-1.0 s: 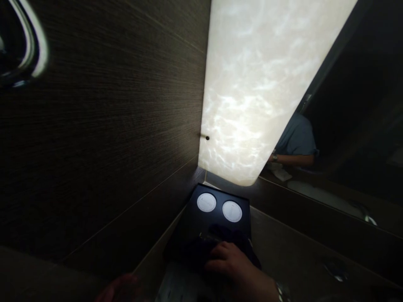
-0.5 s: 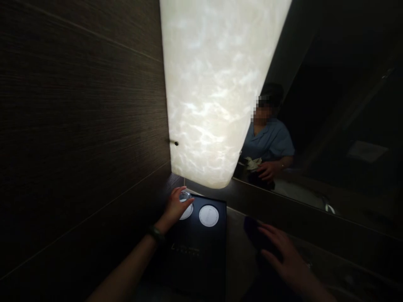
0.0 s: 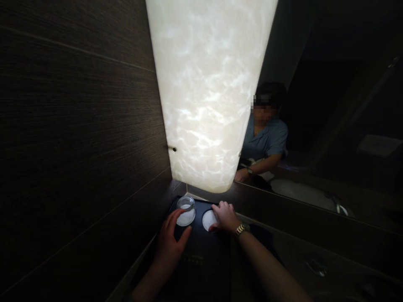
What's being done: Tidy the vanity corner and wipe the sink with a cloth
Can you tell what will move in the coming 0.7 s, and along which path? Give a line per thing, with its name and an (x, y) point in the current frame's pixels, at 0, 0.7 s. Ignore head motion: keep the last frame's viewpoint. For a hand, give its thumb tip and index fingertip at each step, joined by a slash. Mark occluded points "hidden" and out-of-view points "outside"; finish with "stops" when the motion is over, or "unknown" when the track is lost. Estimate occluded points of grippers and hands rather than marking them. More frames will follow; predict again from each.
dark purple cloth: (263, 240) (256, 253)
round white paper coaster: (210, 221) outside
left hand: (188, 225)/(184, 212) (142, 278)/(146, 271)
right hand: (208, 232)/(213, 212) (258, 273)/(254, 248)

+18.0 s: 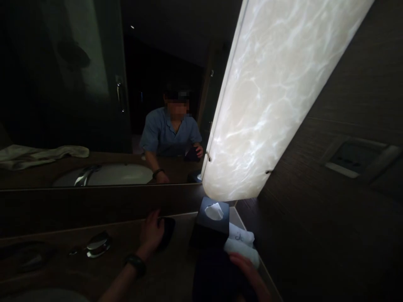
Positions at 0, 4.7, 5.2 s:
dark purple cloth: (215, 275) outside outside
dark cube tissue box: (212, 223) outside outside
left hand: (163, 215)/(163, 209) outside outside
right hand: (229, 267)/(221, 240) outside unknown

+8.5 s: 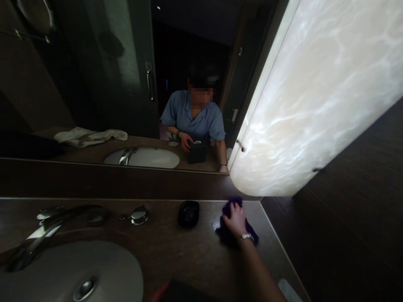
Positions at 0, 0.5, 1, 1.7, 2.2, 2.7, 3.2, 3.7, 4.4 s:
dark purple cloth: (236, 225) (192, 288) outside outside outside outside hidden hidden hidden
dark cube tissue box: hidden outside outside outside outside outside outside (223, 249) (231, 220)
rolled white towel with logo: (290, 292) (290, 292) (290, 292) (290, 292) (290, 292) (290, 292) (290, 292) (290, 292) (263, 237)
rolled white towel: (271, 267) (271, 267) (271, 267) (271, 267) (271, 267) (271, 267) (271, 267) (271, 267) (260, 257)
right hand: (229, 220)/(232, 208) outside outside/(228, 281) outside/(219, 282) outside outside outside (232, 294)/(252, 256) (266, 277)/(258, 244)

